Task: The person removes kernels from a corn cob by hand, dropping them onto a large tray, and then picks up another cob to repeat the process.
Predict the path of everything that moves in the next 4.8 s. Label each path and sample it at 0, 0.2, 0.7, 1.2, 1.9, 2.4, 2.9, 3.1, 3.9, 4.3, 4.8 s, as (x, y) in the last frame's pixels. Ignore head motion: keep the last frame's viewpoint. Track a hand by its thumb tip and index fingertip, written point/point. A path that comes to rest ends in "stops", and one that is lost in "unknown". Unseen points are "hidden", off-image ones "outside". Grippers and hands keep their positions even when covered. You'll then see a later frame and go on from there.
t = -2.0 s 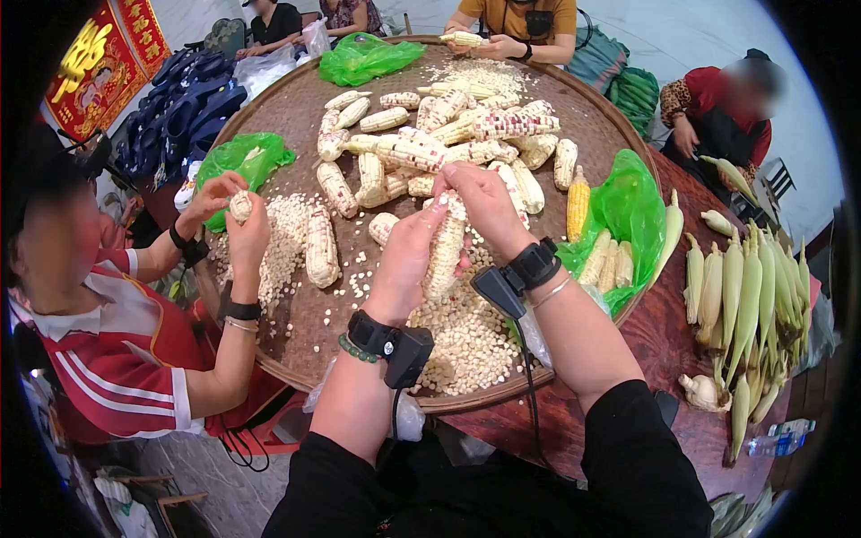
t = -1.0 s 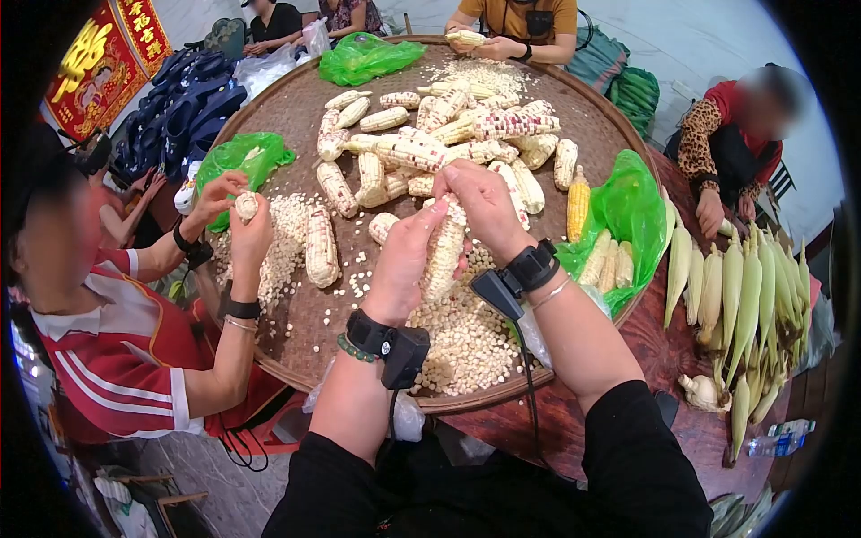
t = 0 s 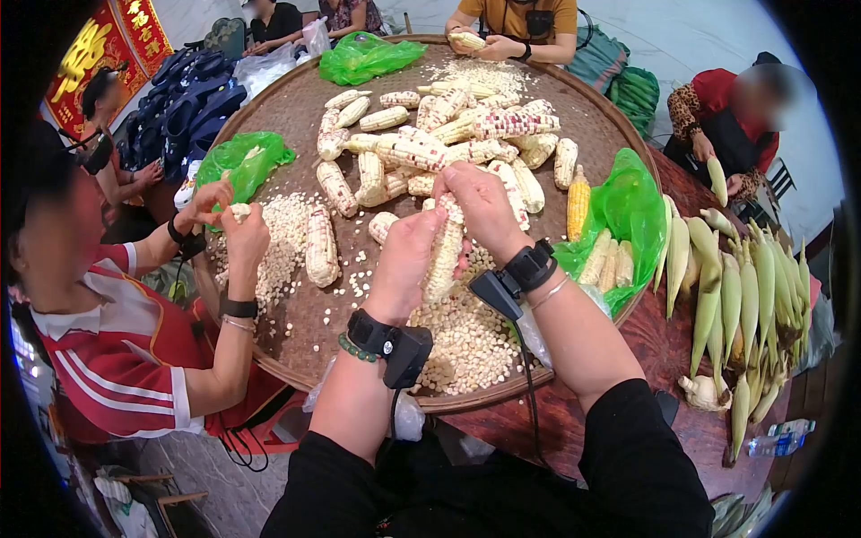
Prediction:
right hand: (448, 174)/(440, 195) (449, 174)/(440, 195) (453, 169)/(455, 189) (447, 173)/(450, 193) (459, 164)/(456, 191) (446, 166)/(438, 208) (453, 166)/(442, 200) (459, 162)/(451, 197) (456, 169)/(447, 197) (466, 159)/(452, 189) (461, 164)/(447, 198)

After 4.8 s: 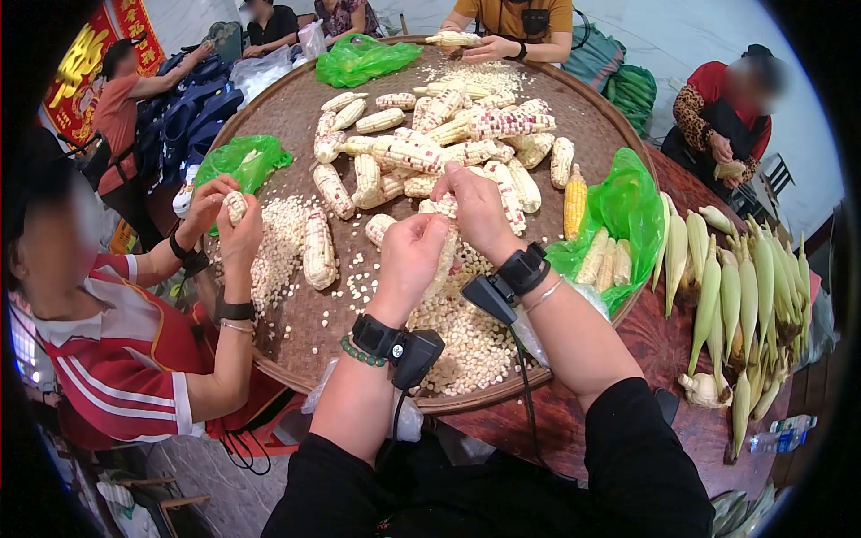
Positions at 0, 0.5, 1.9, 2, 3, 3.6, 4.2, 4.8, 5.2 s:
partly shelled white corn cob: (448, 247) (449, 249) (439, 205) (438, 206) (429, 210) stops
left hand: (438, 221)/(448, 232) (447, 208)/(457, 219) (454, 216)/(451, 201) (453, 217)/(444, 198) (452, 228)/(446, 217) stops
right hand: (455, 166)/(442, 200) (459, 164)/(448, 197) (471, 145)/(442, 161) (450, 152)/(428, 159) (435, 173)/(411, 165) (433, 196)/(411, 161) (435, 178)/(411, 158) (440, 186)/(412, 159) (429, 182)/(410, 164)

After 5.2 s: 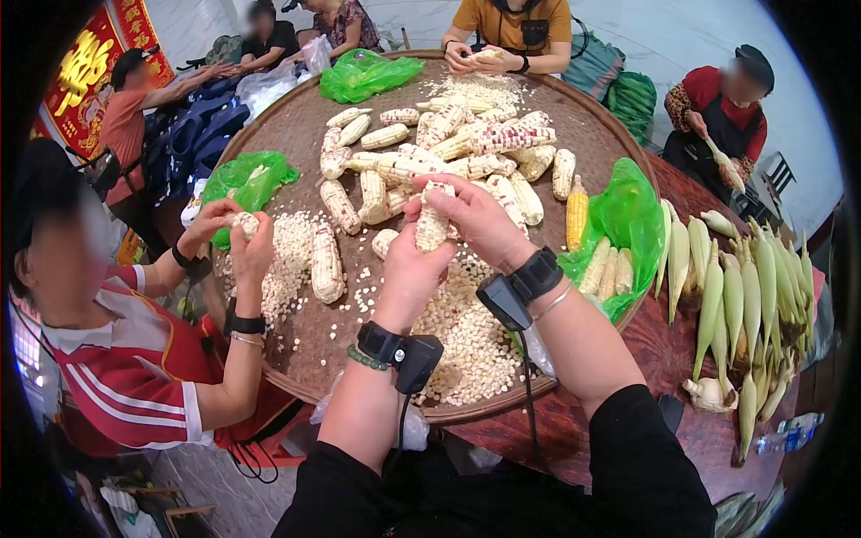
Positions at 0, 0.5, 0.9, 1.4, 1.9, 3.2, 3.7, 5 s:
partly shelled white corn cob: (433, 225) (431, 224) (434, 226) (432, 226) (433, 223) (433, 217) (441, 230) (452, 207)
left hand: (450, 243)/(445, 229) (453, 244)/(447, 227) (456, 246)/(451, 240) (452, 246)/(451, 245) (454, 239)/(437, 216) (449, 238)/(438, 213) (277, 232)/(253, 228) (445, 224)/(436, 204)
right hand: (432, 198)/(414, 181) (436, 205)/(414, 178) (445, 183)/(413, 178) (443, 188)/(412, 176) (437, 192)/(417, 181) (442, 191)/(424, 197) (446, 187)/(426, 199) (470, 168)/(447, 176)

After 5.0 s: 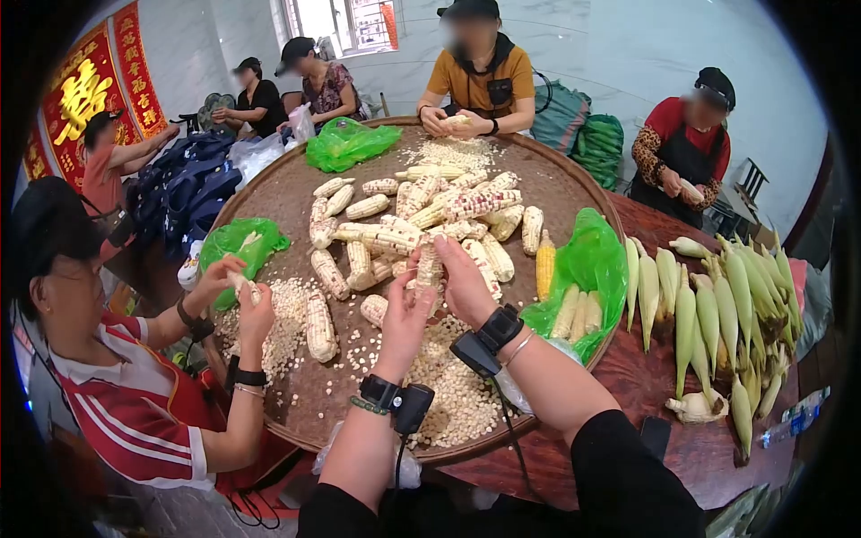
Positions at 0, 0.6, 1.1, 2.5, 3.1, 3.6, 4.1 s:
partly shelled white corn cob: (428, 273) (414, 289) stops
left hand: (422, 288)/(414, 271) (431, 302)/(420, 290) (433, 307)/(425, 294) (427, 305)/(412, 283) (433, 303)/(424, 295) (431, 305)/(428, 301) (432, 309)/(419, 293)
right hand: (441, 238)/(422, 246) (413, 262)/(400, 263) (414, 264)/(399, 264) (409, 267)/(398, 249) (433, 241)/(401, 253) (411, 267)/(398, 254) (421, 252)/(401, 254)

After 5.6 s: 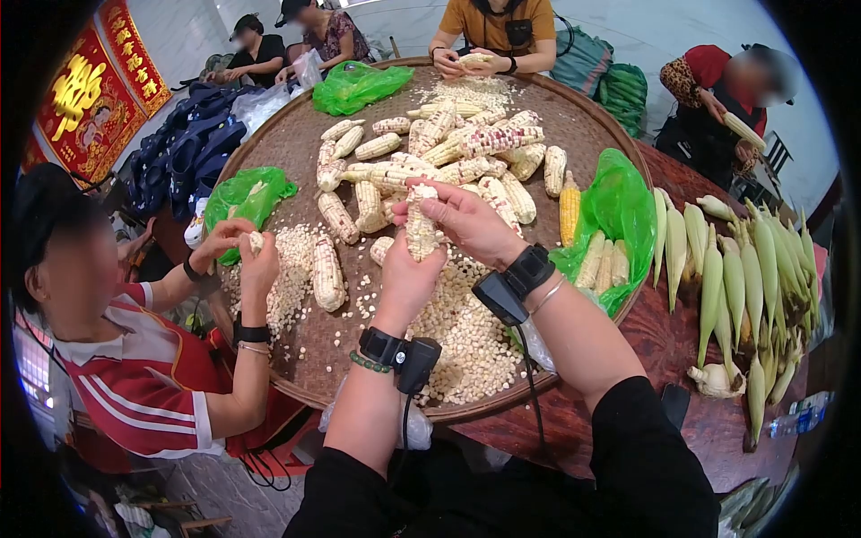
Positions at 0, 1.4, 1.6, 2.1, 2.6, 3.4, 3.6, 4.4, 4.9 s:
left hand: (441, 245)/(434, 235) (447, 249)/(450, 242) (443, 238)/(439, 235) (439, 244)/(440, 244) (441, 245)/(443, 254) (442, 248)/(444, 249) stops
right hand: (426, 202)/(406, 183) (434, 185)/(416, 202) (437, 182)/(420, 196) (418, 208)/(409, 198) (424, 200)/(407, 199) (433, 202)/(407, 192) (431, 196)/(407, 194) (426, 207)/(405, 193) (423, 203)/(407, 196)

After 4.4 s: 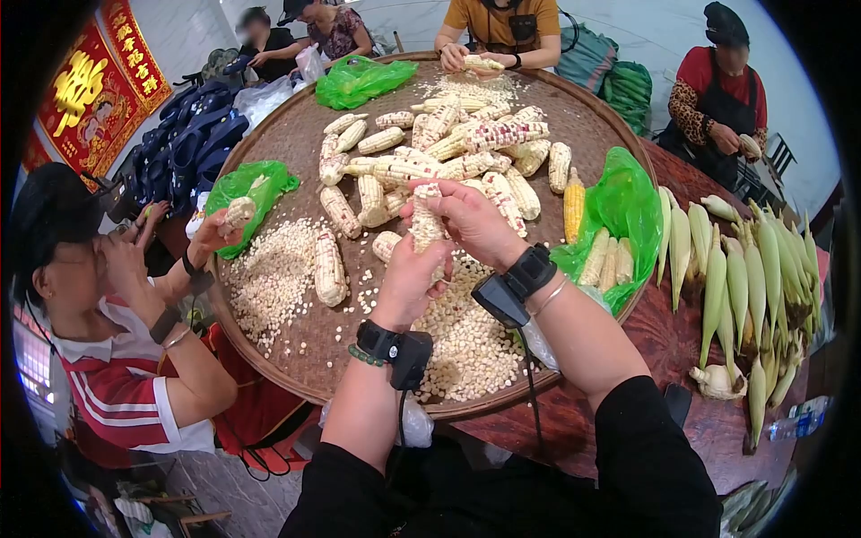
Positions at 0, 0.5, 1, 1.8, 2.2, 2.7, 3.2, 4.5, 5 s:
left hand: (447, 243)/(445, 240) (450, 246)/(443, 242) (446, 246)/(442, 239) (448, 246)/(443, 242) (450, 243)/(444, 241) (438, 243)/(424, 216) (439, 243)/(433, 227) (443, 246)/(433, 229) (444, 243)/(438, 241)

